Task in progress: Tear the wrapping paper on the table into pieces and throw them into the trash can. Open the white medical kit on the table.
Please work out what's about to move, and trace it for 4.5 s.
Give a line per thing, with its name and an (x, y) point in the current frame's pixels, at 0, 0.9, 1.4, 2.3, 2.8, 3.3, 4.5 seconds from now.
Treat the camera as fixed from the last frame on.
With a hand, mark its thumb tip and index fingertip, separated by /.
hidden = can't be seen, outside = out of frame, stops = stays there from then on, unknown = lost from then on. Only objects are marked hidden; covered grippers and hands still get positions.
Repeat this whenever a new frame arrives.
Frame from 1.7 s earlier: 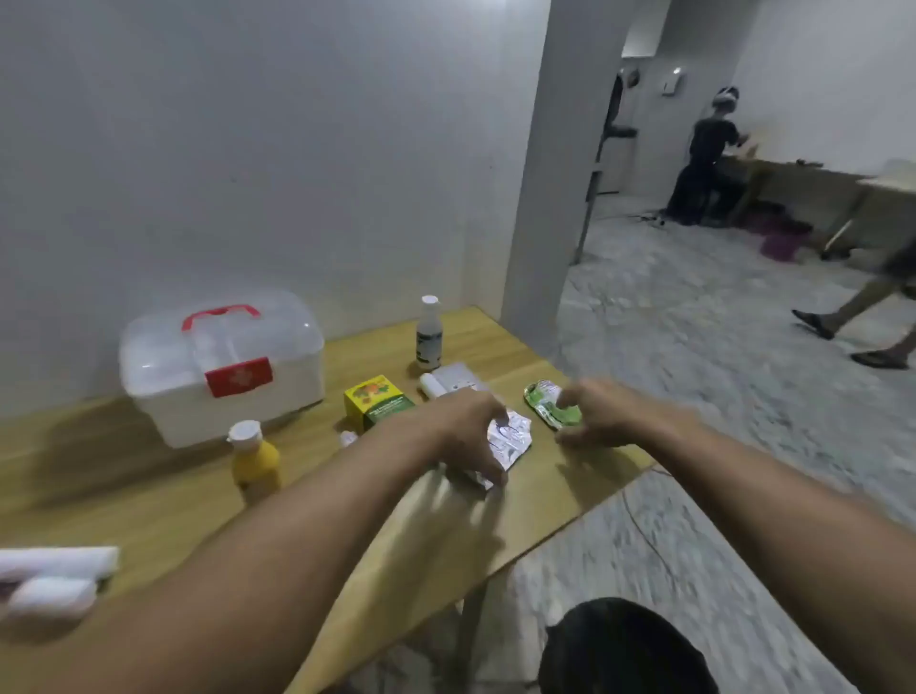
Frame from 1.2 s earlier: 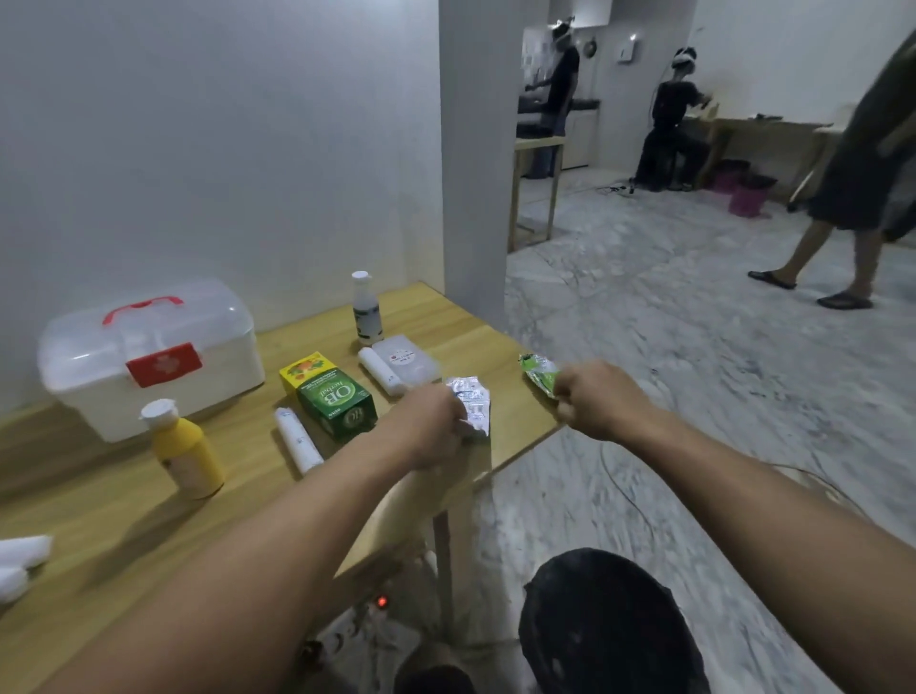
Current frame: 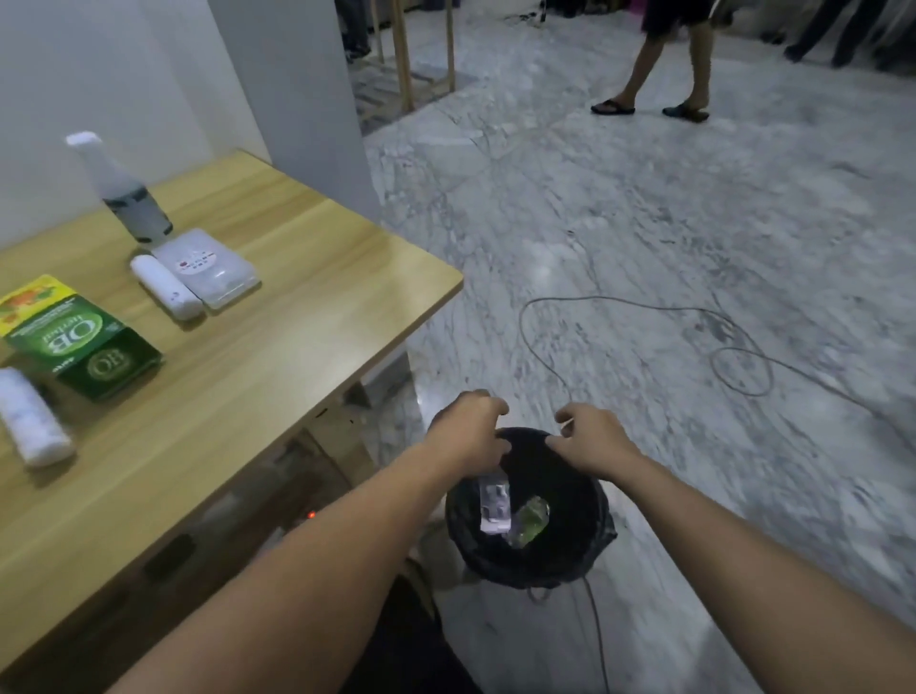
left hand: (508, 441)/(503, 406) (6, 305)/(3, 240) outside outside outside outside outside
right hand: (546, 437)/(556, 420) (113, 267)/(116, 226) outside outside outside outside outside

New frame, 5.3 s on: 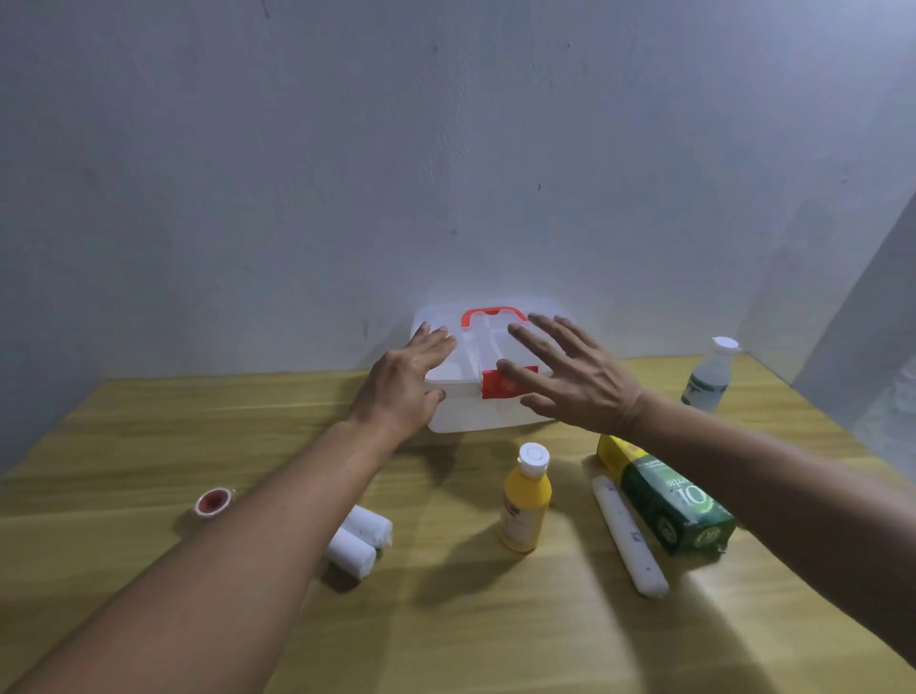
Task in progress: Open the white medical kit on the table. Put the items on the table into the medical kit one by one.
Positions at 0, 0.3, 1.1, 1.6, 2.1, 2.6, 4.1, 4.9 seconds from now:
white medical kit with red latch: (490, 366) (490, 367) (497, 378) (507, 381) stops
green and yellow medicine box: (666, 494) (666, 494) (666, 494) (666, 494) (666, 494) (680, 498) (524, 386) (536, 395)
left hand: (433, 387)/(447, 327) (431, 385)/(448, 328) (484, 393)/(386, 303) (481, 368)/(452, 322) (498, 385)/(451, 333) (524, 382)/(492, 344) (489, 381)/(471, 335) (519, 371)/(487, 340)
right hand: (522, 390)/(507, 353) (517, 380)/(521, 355) (521, 312)/(519, 304) (515, 218)/(514, 209) (543, 218)/(560, 197) (646, 500)/(665, 457) (541, 384)/(523, 363) (730, 465)/(751, 454)

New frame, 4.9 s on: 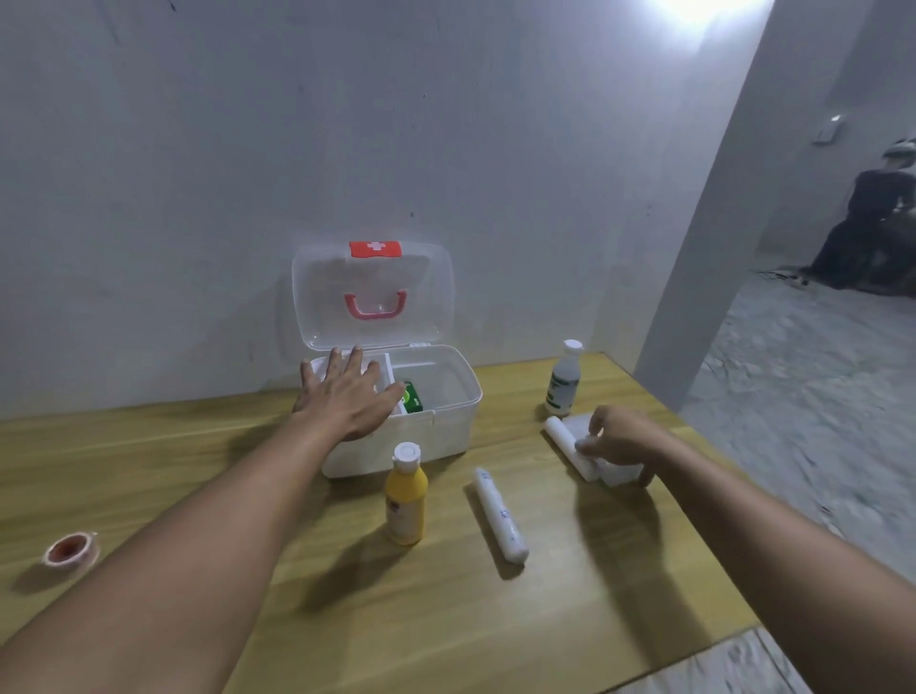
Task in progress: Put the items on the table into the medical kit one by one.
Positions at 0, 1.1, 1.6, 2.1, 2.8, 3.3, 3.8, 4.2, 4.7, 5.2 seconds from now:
flat clear gauze packet: (610, 449) (419, 380) (412, 387) hidden hidden hidden hidden hidden hidden hidden
white bottle with green label: (564, 378) (564, 378) (564, 378) (564, 378) (564, 378) (561, 389) (449, 349) (414, 392) stops
long white wrapped bandage roll: (570, 448) (570, 448) (570, 448) (570, 448) (526, 506) (521, 500) stops
left hand: (402, 380)/(375, 354) (365, 389)/(367, 349) (368, 388)/(370, 351) (375, 385)/(379, 353) (379, 381)/(380, 354) (379, 384)/(381, 353) (366, 392)/(378, 352) (373, 388)/(379, 352) stops
right hand: (579, 444)/(597, 433) (437, 382)/(440, 370) (425, 387)/(418, 368) (528, 392)/(527, 392) (499, 459)/(496, 452) (569, 366)/(562, 345) (472, 313)/(456, 293) (409, 385)/(404, 361) (479, 426)/(497, 423) (413, 490)/(382, 447)

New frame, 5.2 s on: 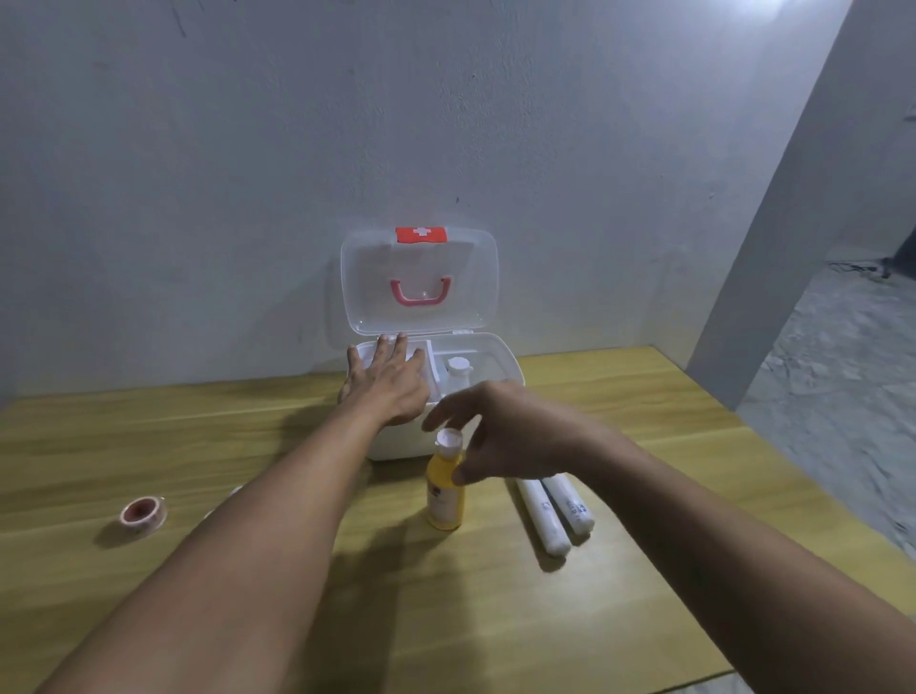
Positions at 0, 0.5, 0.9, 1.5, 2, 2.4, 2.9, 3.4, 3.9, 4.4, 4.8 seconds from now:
yellow bottle with white cap: (445, 482) (504, 323) (491, 373) (497, 376) (497, 376) hidden hidden hidden hidden hidden hidden
long white wrapped bandage roll: (570, 502) (570, 502) (570, 502) (570, 512) (508, 339) (500, 359) hidden hidden hidden hidden hidden
long white wrapped bandage roll: (542, 515) (542, 515) (542, 515) (544, 521) (495, 353) (489, 368) hidden hidden hidden hidden hidden
red and white tape roll: (142, 514) (142, 514) (142, 514) (142, 514) (142, 514) (142, 514) (142, 514) hidden hidden hidden (241, 431)
red and white tape roll: (214, 519) (214, 519) (214, 519) (214, 519) (214, 519) (214, 519) (214, 519) (214, 519) (223, 523) (217, 534) (260, 433)
left hand: (420, 373)/(420, 340) (410, 372)/(421, 340) (415, 370)/(421, 339) (413, 369)/(419, 339) (413, 369)/(420, 340) (412, 370)/(419, 339) (396, 340)/(391, 311) (214, 492)/(232, 463) (233, 522)/(233, 459) (235, 554)/(236, 524) (267, 448)/(273, 430)
right hand: (455, 475)/(425, 431) (506, 284)/(504, 265) (483, 362)/(479, 343) (522, 477)/(526, 457) (499, 317)/(514, 307) (483, 365)/(497, 358) (448, 374)/(451, 337) (447, 379)/(455, 342) stops

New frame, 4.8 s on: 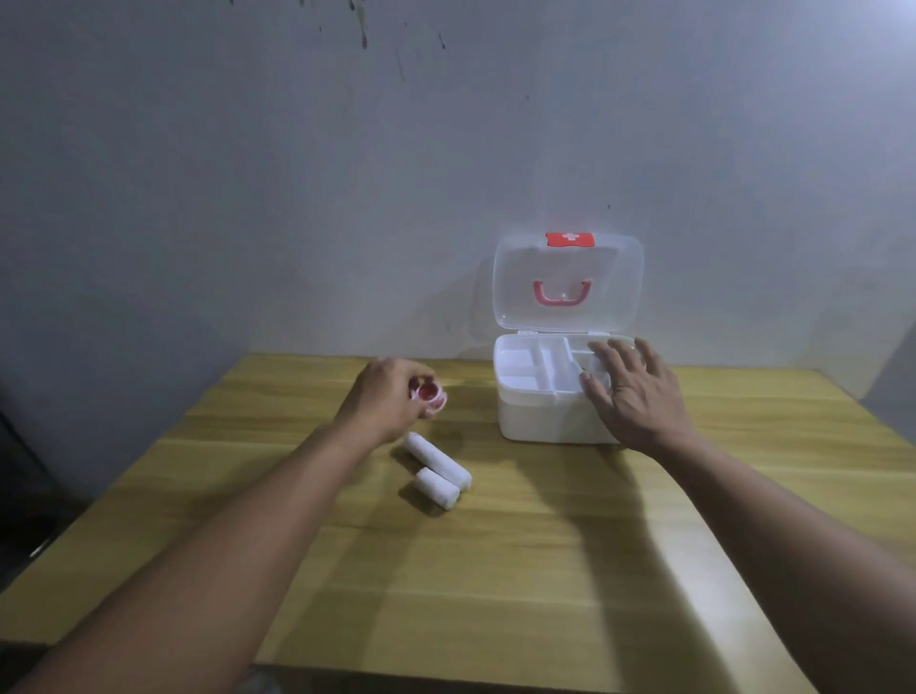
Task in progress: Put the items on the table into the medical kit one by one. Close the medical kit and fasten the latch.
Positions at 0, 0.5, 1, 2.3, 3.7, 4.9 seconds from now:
red and white tape roll: (415, 392) (467, 382) (518, 372) (518, 372) (518, 372) hidden
red and white tape roll: (431, 395) (532, 375) (538, 382) (538, 382) (538, 382) hidden
short white gauze roll: (437, 488) (437, 488) (437, 488) (520, 354) (526, 347) hidden
medium white gauze roll: (438, 461) (438, 461) (438, 461) (527, 332) (562, 364) hidden
left hand: (434, 409)/(438, 396) (528, 377)/(541, 364) (515, 369)/(530, 334) (514, 363)/(521, 326) (520, 263)/(503, 231) (544, 399)/(539, 346)
right hand: (586, 372)/(595, 345) (590, 371)/(595, 343) (590, 371)/(599, 343) (590, 370)/(596, 344) (613, 314)/(637, 273) (605, 419)/(613, 371)

